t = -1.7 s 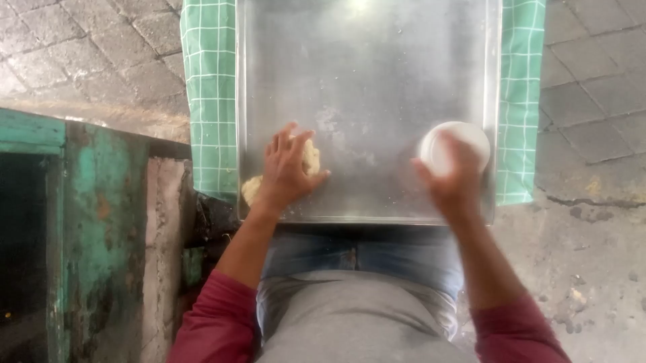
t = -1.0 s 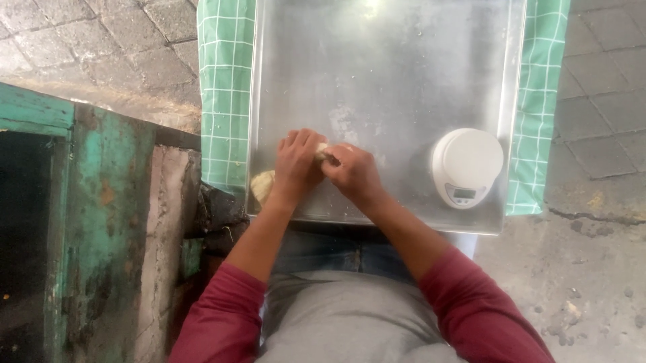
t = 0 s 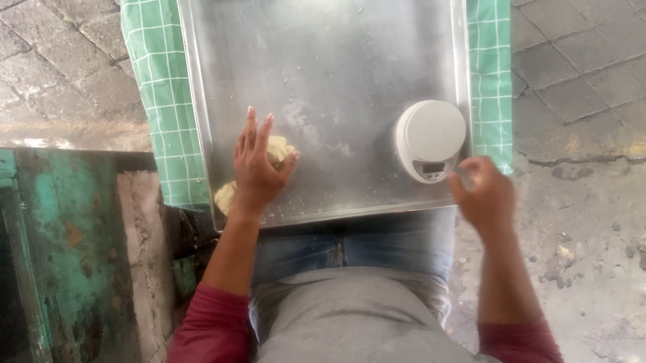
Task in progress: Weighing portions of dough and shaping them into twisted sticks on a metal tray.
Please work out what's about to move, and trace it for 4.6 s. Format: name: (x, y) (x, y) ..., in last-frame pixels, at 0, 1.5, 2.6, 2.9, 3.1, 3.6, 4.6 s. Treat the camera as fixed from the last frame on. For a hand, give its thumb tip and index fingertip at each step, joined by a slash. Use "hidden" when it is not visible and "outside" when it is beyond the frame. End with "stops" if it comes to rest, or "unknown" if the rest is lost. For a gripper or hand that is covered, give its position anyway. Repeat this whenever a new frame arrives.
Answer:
small dough portion: (469, 182) (490, 162) hidden hidden hidden hidden hidden
left hand: (294, 153)/(273, 115) (293, 152)/(274, 123) (390, 176)/(390, 147) (413, 171)/(400, 115) (410, 170)/(402, 110) stops
right hand: (449, 175)/(460, 169) (453, 164)/(479, 150) (409, 152)/(459, 113) (437, 171)/(472, 117) (437, 170)/(467, 127) stops

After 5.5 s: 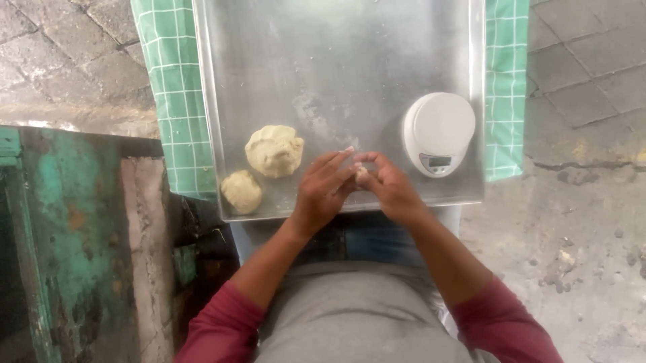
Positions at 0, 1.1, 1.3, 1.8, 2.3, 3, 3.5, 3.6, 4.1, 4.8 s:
small dough portion: (360, 172) (432, 157) (453, 120) (446, 131) stops
left hand: (362, 180)/(361, 167) (349, 182)/(336, 153) (307, 161)/(293, 147) (310, 156)/(279, 126) (305, 158)/(283, 126) (306, 157)/(285, 127) (298, 153)/(287, 127) (299, 154)/(287, 127) (310, 160)/(287, 128) (310, 161)/(287, 127)
right hand: (359, 177)/(354, 158) (417, 141)/(415, 138) (454, 122)/(453, 114) (359, 187)/(356, 176) (329, 217)/(333, 211) (325, 182)/(324, 174) (295, 161)/(297, 155) (296, 161)/(297, 158) (387, 152)/(385, 152) (483, 126)/(482, 118)

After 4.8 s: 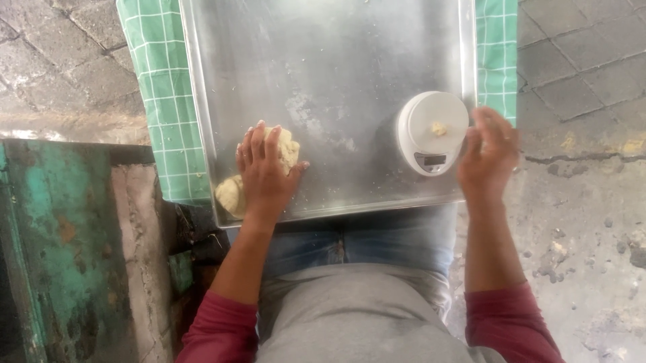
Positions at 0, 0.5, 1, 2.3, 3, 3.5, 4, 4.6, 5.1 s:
large dough lump: (273, 150) (273, 151) (273, 152) (270, 156) (265, 156) (265, 156) (265, 156) (268, 157) (264, 176)
small dough portion: (438, 128) (438, 128) (438, 128) (351, 179) (353, 169) (355, 164) hidden hidden hidden
left hand: (303, 162)/(279, 129) (304, 164)/(278, 131) (305, 162)/(278, 131) (285, 160)/(281, 141) (285, 154)/(271, 127) (206, 90)/(188, 88) (186, 80)/(192, 85) (288, 164)/(283, 142) (279, 180)/(280, 173)
right hand: (474, 122)/(473, 114) (496, 129)/(496, 114) (496, 129)/(493, 114) (351, 183)/(357, 178) (351, 172)/(345, 159) (354, 160)/(341, 162) (341, 148)/(332, 145) (335, 165)/(329, 136) (335, 165)/(329, 137)

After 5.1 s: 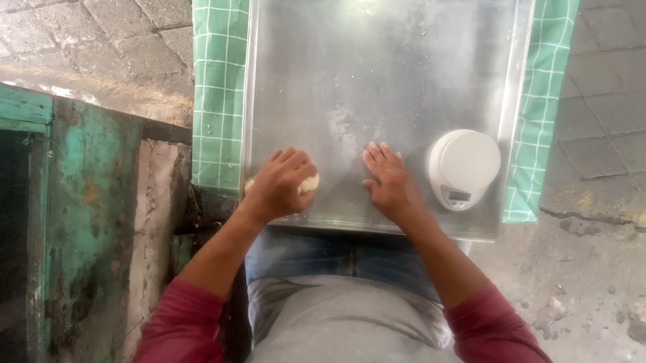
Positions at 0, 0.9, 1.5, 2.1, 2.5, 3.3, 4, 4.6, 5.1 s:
large dough lump: (296, 179) (291, 166) stops
left hand: (309, 187)/(313, 180) (251, 71)/(227, 57) (242, 65)/(244, 73) (245, 67)/(246, 72) (246, 67)/(248, 73) (245, 66)/(248, 70) (249, 67)/(245, 65) (242, 68)/(248, 76) (248, 67)/(248, 72)
right hand: (363, 182)/(363, 154) (361, 182)/(367, 151) (321, 86)/(347, 47) (317, 94)/(343, 56) (332, 155)/(351, 115) (312, 118)/(331, 73) (299, 80)/(320, 37) (305, 67)/(344, 25) (309, 101)/(340, 58)

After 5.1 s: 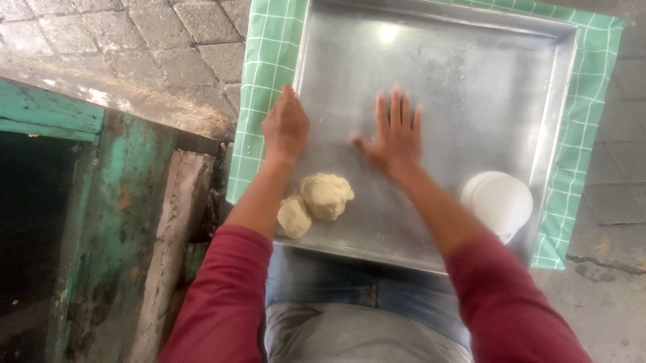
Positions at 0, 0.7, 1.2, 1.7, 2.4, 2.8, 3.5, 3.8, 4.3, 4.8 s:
right hand: (350, 136)/(382, 97) (345, 102)/(378, 63) (340, 107)/(371, 65) (340, 104)/(368, 62) (356, 123)/(377, 81) (354, 156)/(372, 108) (341, 121)/(364, 75) (346, 162)/(361, 115) (338, 166)/(350, 115) (332, 120)/(350, 79)

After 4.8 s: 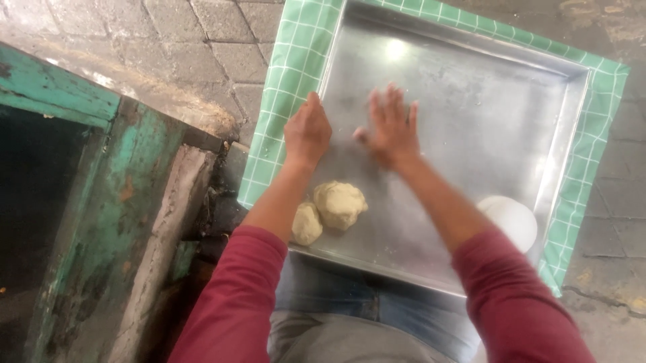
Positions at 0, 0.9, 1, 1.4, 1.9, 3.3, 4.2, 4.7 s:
small dough portion: (391, 166) (393, 160) (394, 160) (391, 148) (390, 130) (398, 141) (389, 132) (392, 137)
left hand: (318, 110)/(316, 109) (317, 111)/(316, 110) (317, 111)/(317, 110) (317, 109)/(317, 108) (312, 110)/(316, 113) (385, 163)/(385, 132) (384, 159)/(379, 130) (377, 163)/(381, 134)
right hand: (353, 131)/(373, 94) (340, 148)/(356, 107) (345, 162)/(355, 121) (340, 139)/(356, 96) (387, 74)/(400, 33) (395, 157)/(403, 129) (388, 152)/(391, 123) (392, 155)/(396, 129)

